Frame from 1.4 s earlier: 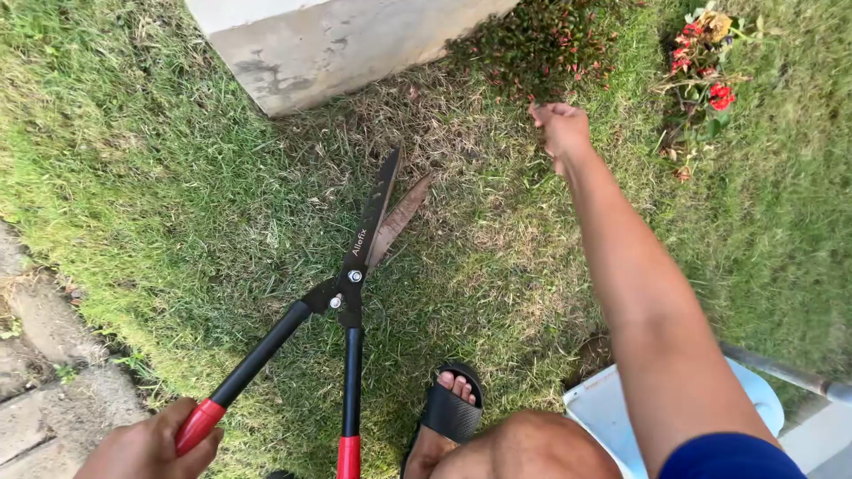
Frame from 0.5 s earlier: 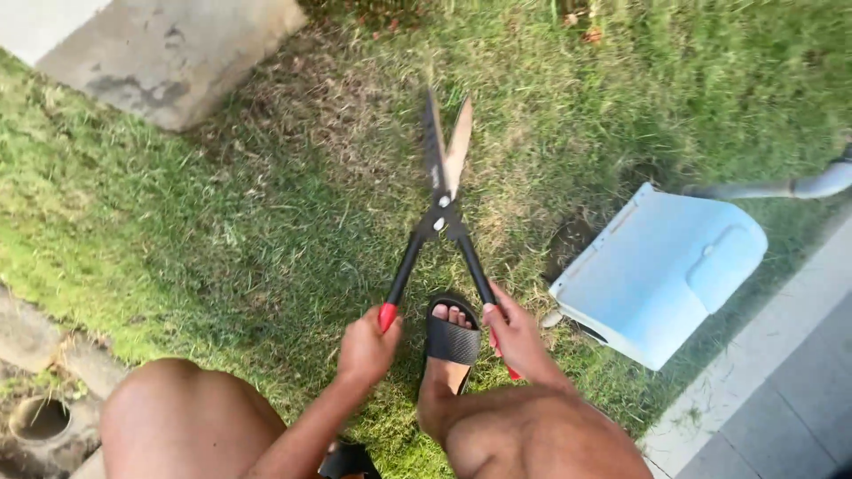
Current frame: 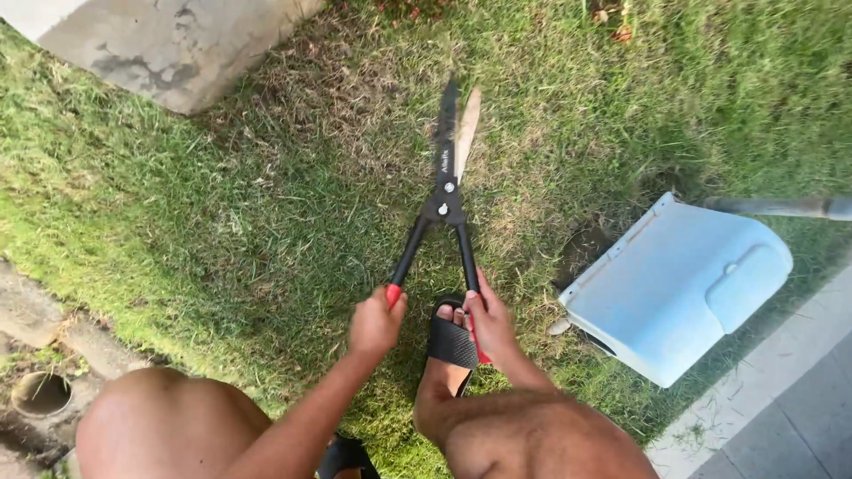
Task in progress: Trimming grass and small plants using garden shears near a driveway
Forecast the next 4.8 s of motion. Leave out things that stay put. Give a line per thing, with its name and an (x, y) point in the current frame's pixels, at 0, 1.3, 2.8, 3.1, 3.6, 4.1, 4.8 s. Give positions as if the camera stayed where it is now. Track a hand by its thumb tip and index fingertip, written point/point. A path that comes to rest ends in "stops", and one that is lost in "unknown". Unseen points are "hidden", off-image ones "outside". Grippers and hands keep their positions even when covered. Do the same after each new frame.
garden shears with red grips: (449, 189) (514, 163) (429, 189) (417, 193) (386, 163) (399, 158) (386, 175)
left hand: (403, 297)/(394, 305) (455, 282)/(442, 288) (419, 306)/(415, 316) (403, 323)/(397, 322) (363, 282)/(358, 290) (399, 285)/(396, 292) (371, 302)/(371, 314)
right hand: (473, 296)/(480, 272) (528, 275)/(534, 249) (460, 295)/(465, 258) (480, 288)/(474, 258) (461, 248)/(453, 220) (453, 258)/(451, 227) (452, 273)/(448, 238)

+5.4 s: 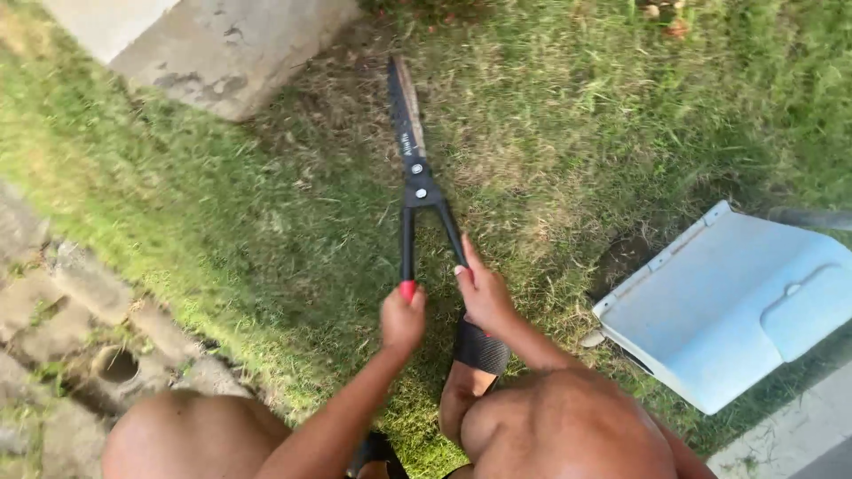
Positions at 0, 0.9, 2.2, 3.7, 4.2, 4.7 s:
garden shears with red grips: (417, 170) (532, 232) (512, 247) (550, 270) (443, 185) (399, 199)
left hand: (427, 295)/(425, 302) (458, 334)/(447, 333) (436, 358)/(425, 359) (427, 349)/(420, 348) (340, 299)/(323, 318) (299, 323)/(280, 353)
right hand: (462, 273)/(466, 239) (529, 339)/(545, 313) (533, 361)/(546, 328) (567, 389)/(579, 356) (666, 226)/(672, 216) (666, 203)/(663, 208)

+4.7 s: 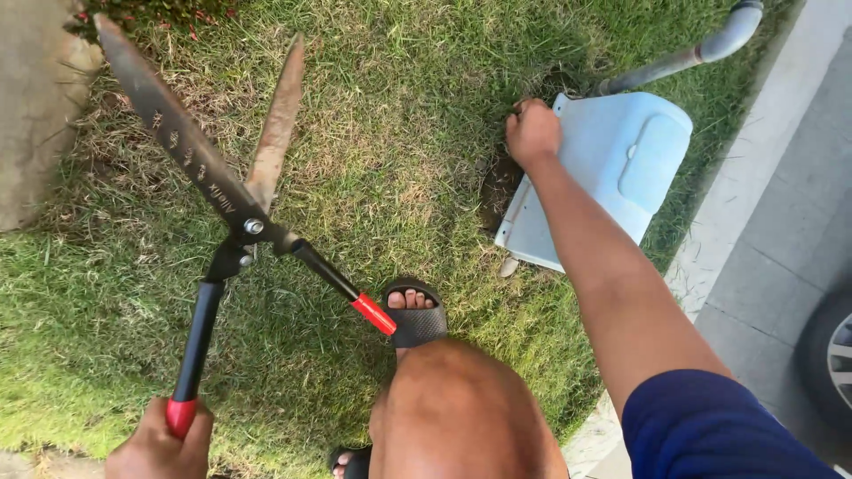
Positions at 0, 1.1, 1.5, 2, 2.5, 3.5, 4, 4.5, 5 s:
garden shears with red grips: (253, 226) (251, 254) (253, 254) (333, 182) (368, 96) outside (299, 111) (282, 132) (257, 180)
left hand: (201, 402)/(193, 443) (205, 427)/(196, 462) (206, 435)/(201, 465) (284, 342)/(290, 353) (327, 233)/(322, 240) (346, 153)/(349, 164) (289, 259)/(292, 270) (263, 293)/(268, 298) (225, 323)/(216, 333)
right hand: (514, 116)/(514, 121) (470, 157)/(473, 154) (446, 133)/(446, 137) (415, 269)/(412, 247) (446, 189)/(440, 180) (390, 105)/(387, 103) (400, 103)/(392, 103) (382, 150)/(380, 152) outside

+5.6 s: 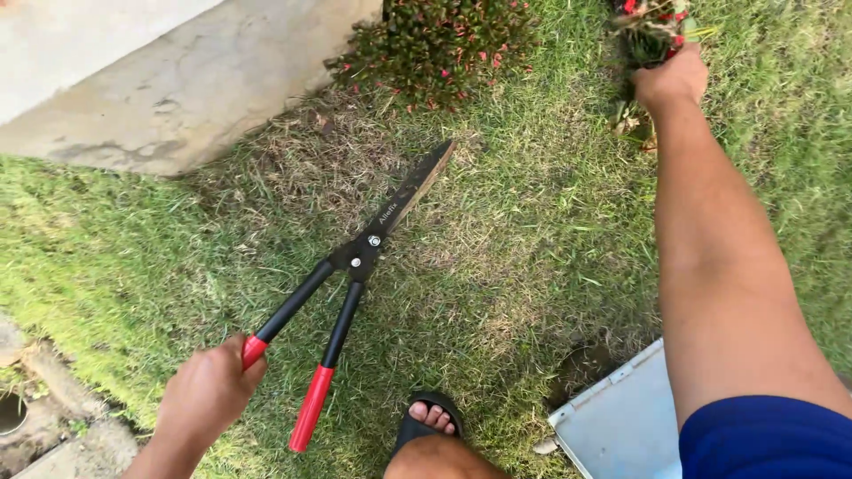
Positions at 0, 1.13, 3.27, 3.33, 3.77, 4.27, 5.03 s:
garden shears with red grips: (374, 241) (286, 446) (350, 376) (344, 378) (321, 398) (343, 380) hidden
leafy bunch of red and yellow flowers: (652, 33) (385, 192) (112, 230) stops
small red flower sprig: hidden hidden outside outside outside outside (604, 40)
left hand: (258, 358)/(248, 378) outside outside/(197, 474) outside outside (227, 472)/(219, 470) unknown
right hand: (637, 78)/(671, 54) (358, 268)/(350, 240) (462, 243)/(447, 233) (390, 282)/(385, 268) (61, 303)/(56, 210) (584, 59)/(586, 42) (602, 83)/(611, 29)

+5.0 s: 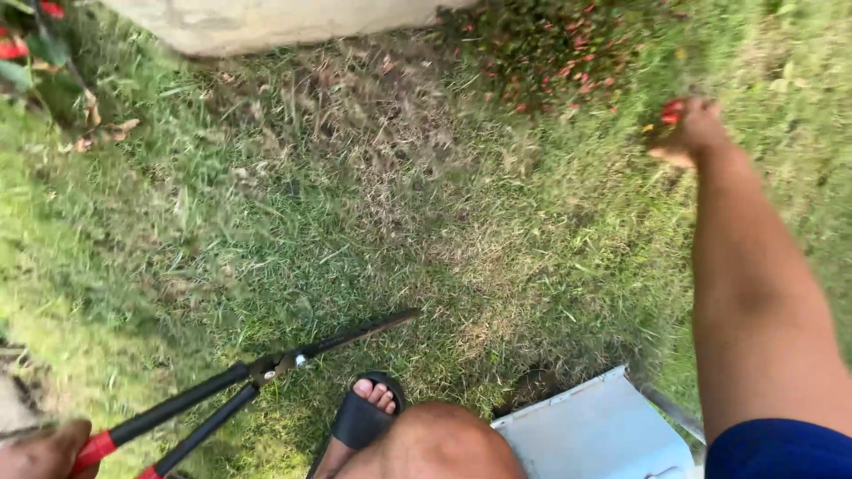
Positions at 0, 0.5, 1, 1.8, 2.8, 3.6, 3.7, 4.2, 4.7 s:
garden shears with red grips: hidden hidden (361, 288) (582, 276) (624, 305) (648, 314) (640, 317) (640, 298) (580, 304)
small red flower sprig: (670, 114) (575, 168) (151, 139) stops
right hand: (652, 153)/(677, 107) (582, 178)/(572, 161) (440, 407)/(445, 378) (528, 413)/(516, 390) (564, 431)/(549, 408) (586, 445)/(566, 420) (588, 445)/(567, 420) (583, 419)/(560, 396) (532, 432)/(522, 411)

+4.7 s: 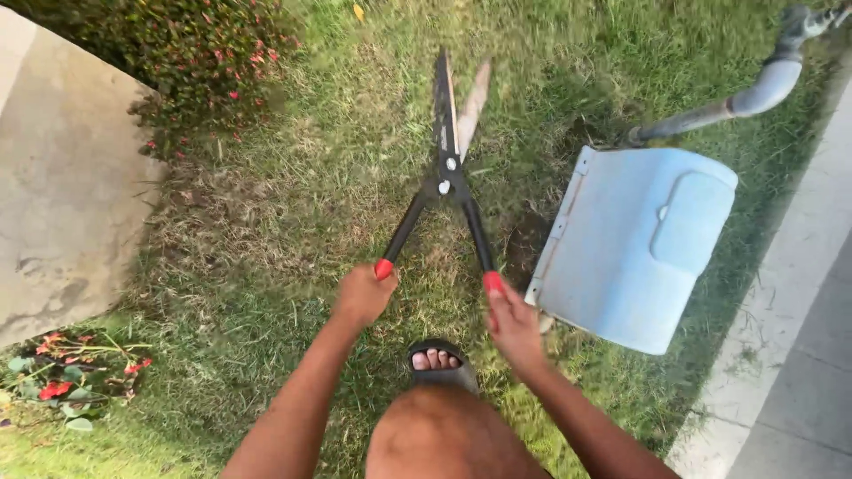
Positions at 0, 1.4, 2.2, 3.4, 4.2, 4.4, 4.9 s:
garden shears with red grips: (450, 165) (515, 205) (536, 181) (543, 188) (503, 153) (498, 146) (497, 107)
left hand: (391, 282)/(389, 290) (445, 321)/(441, 335) (462, 289)/(448, 302) (469, 285)/(456, 291) (443, 272)/(439, 286) (446, 268)/(448, 280) (429, 222)/(429, 231)
right hand: (492, 292)/(492, 280) (508, 344)/(496, 356) (517, 316)/(512, 313) (533, 317)/(519, 321) (505, 288)/(503, 280) (514, 279)/(509, 273) (509, 236)/(506, 231)

